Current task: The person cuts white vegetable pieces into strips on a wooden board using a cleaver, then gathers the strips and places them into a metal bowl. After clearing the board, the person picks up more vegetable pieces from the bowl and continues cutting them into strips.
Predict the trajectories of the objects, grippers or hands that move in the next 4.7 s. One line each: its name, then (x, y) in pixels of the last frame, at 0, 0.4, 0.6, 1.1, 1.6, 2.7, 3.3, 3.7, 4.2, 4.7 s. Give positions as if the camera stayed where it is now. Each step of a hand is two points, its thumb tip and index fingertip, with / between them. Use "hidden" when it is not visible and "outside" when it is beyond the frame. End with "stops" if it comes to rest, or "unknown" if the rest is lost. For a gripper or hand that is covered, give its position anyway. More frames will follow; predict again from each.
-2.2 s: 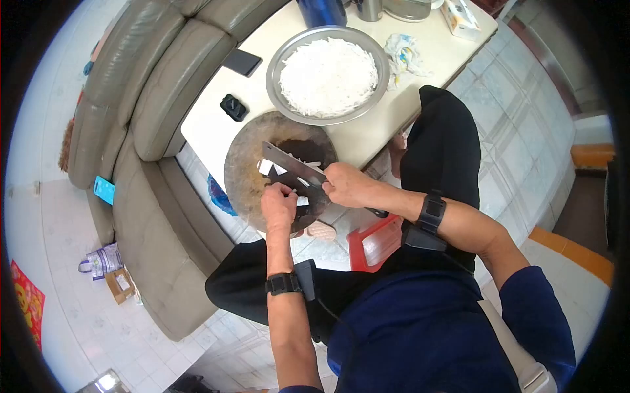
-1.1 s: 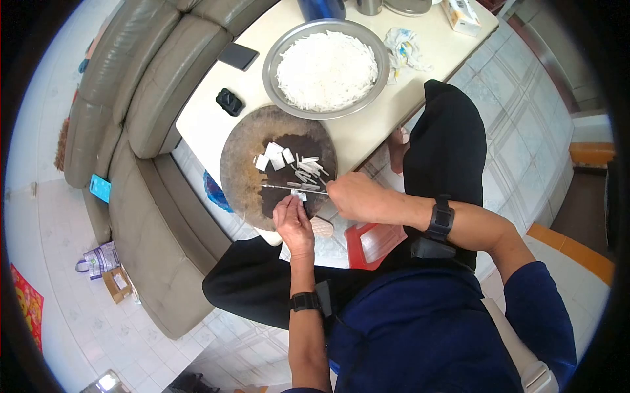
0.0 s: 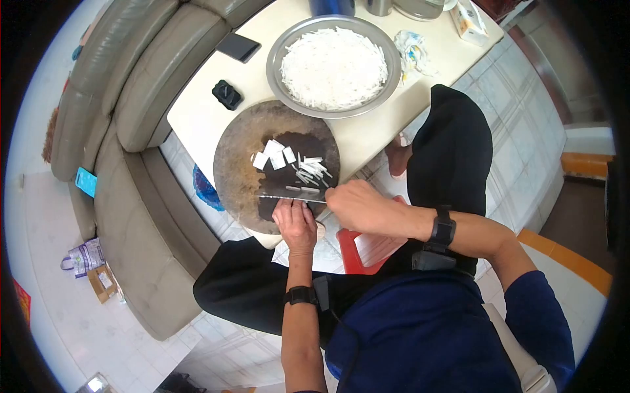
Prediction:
steel cleaver with black handle: (303, 198) (299, 195) (302, 198) (302, 196) hidden (305, 205) (304, 207) (301, 208) (298, 204) (295, 210)

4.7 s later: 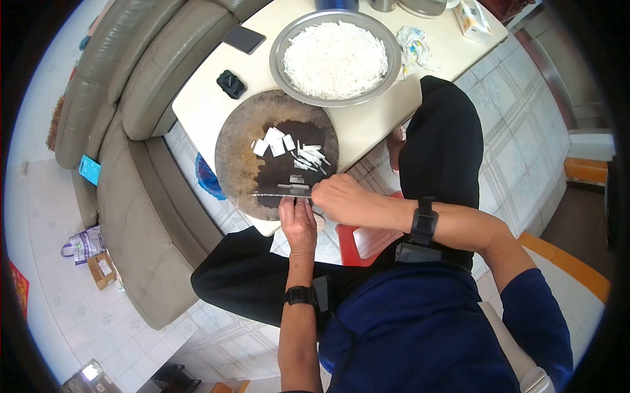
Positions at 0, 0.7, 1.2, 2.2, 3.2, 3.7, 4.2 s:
steel cleaver with black handle: (292, 196) (293, 193) (300, 188) (298, 168) (339, 157) (305, 176) (351, 159)
left hand: (305, 201)/(302, 196) (305, 202)/(302, 195) (305, 200)/(303, 192) (275, 180)/(284, 168) (294, 177)/(276, 167) (261, 179)/(268, 167) (287, 189)/(269, 183)
right hand: (330, 204)/(327, 199) (330, 202)/(327, 196) (339, 196)/(337, 193) (314, 186)/(323, 193) (353, 178)/(359, 185) (328, 196)/(338, 198) (367, 176)/(368, 184)

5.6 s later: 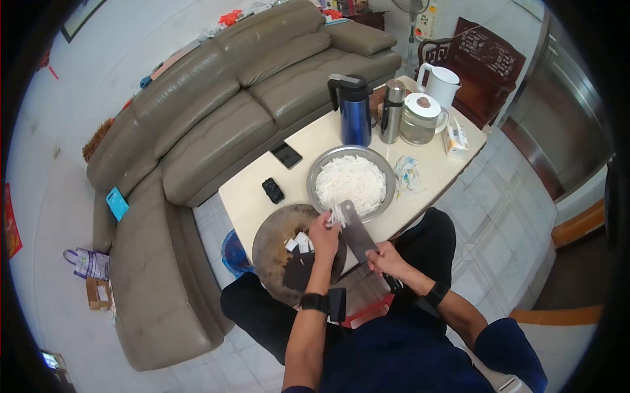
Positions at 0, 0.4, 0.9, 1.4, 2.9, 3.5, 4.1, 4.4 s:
steel cleaver with black handle: (359, 239) (382, 210) (387, 212) (386, 206) (381, 211) (383, 212) (389, 212) (393, 208)
bunch of white vegetable strips: (336, 216) (352, 194) hidden hidden hidden hidden hidden hidden
left hand: (337, 224)/(328, 213) (346, 194)/(345, 185) (357, 194)/(360, 186) (341, 195)/(344, 183) (315, 253)/(313, 252) (318, 276)/(315, 274) (308, 254)/(304, 255) (331, 212)/(328, 213)
right hand: (366, 255)/(365, 260) (388, 226)/(388, 234) (396, 225)/(396, 229) (394, 220)/(394, 225) (389, 226)/(389, 231) (390, 227)/(390, 231) (395, 227)/(395, 232) (398, 225)/(399, 230)

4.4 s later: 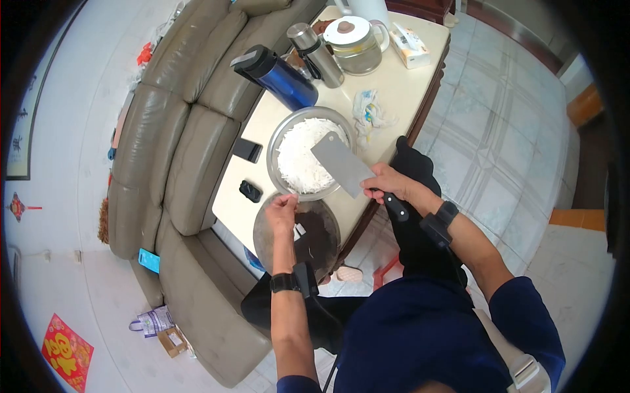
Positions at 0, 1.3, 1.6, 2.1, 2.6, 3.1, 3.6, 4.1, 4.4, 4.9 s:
steel cleaver with black handle: (349, 170) (349, 171) (351, 167) (358, 165) (362, 163) (373, 158) (390, 151) (391, 149) (405, 147) (349, 239)
left hand: (296, 196)/(295, 197) (304, 218)/(303, 216) (309, 200)/(307, 195) (343, 248)/(338, 242) (327, 228)/(326, 228) (344, 242)/(339, 232) (342, 239)/(341, 234) (313, 184)/(309, 175) (296, 190)/(291, 186) (302, 241)/(296, 228)
right hand: (363, 186)/(366, 190) (360, 185)/(366, 190) (364, 183)/(367, 189) (368, 183)/(373, 191) (370, 180)/(375, 186) (382, 178)/(387, 184) (400, 170)/(403, 177) (401, 168)/(404, 173) (415, 165)/(417, 170) (372, 253)/(379, 257)

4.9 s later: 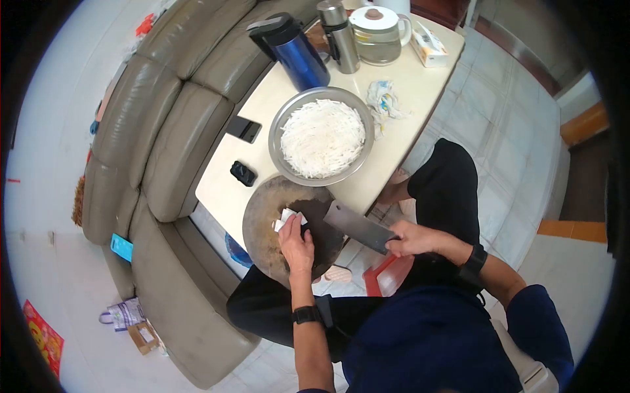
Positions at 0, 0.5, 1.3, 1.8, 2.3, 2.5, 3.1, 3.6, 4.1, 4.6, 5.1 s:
steel cleaver with black handle: (364, 231) (362, 225) (322, 249) (308, 246) (306, 246) (313, 250) (314, 249) (309, 247) (309, 246) (317, 242) (316, 227)
white vegetable slice: (301, 219) (312, 232) (314, 243) (315, 250) hidden hidden hidden hidden hidden hidden hidden
left hand: (305, 231)/(300, 216) (315, 237)/(309, 227) (322, 252)/(320, 250) (322, 251)/(319, 250) (323, 252)/(319, 251) (322, 252)/(318, 250) (322, 253)/(319, 251) (323, 254)/(319, 251) (323, 253)/(319, 252) (322, 252)/(319, 250) (317, 251)/(313, 242)
right hand: (390, 247)/(396, 252) (381, 244)/(384, 246) (357, 257)/(353, 249) (339, 254)/(338, 248) (336, 254)/(334, 248) (345, 255)/(344, 250) (348, 256)/(346, 251) (340, 255)/(338, 250) (338, 253)/(338, 250) (349, 252)/(350, 249) (339, 241)/(344, 244)

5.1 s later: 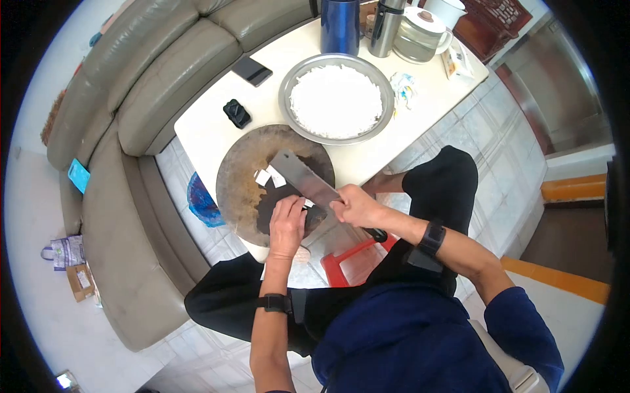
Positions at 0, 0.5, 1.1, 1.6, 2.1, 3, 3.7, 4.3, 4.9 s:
steel cleaver with black handle: (312, 185) (363, 131) (395, 114) (385, 118) (342, 171) (294, 214) (283, 211) (287, 216) (289, 223)
white vegetable slice: (279, 180) (279, 180) (279, 179) (279, 179) (294, 206) hidden hidden hidden hidden
small bunch of white vegetable strips: (308, 203) (308, 168) (307, 127) hidden hidden hidden hidden hidden hidden
left hand: (304, 213)/(302, 201) (308, 195)/(313, 186) (311, 128)/(304, 120) (287, 180)/(278, 171) (296, 220)/(299, 209) (295, 228)/(299, 218) (295, 229)/(297, 219) stops
right hand: (334, 206)/(338, 211) (378, 154)/(379, 161) (401, 131)/(400, 135) (393, 137)/(391, 140) (366, 190)/(371, 196) (327, 222)/(325, 217) (317, 221)/(317, 217) (321, 224)/(318, 218) (322, 228)/(321, 224)

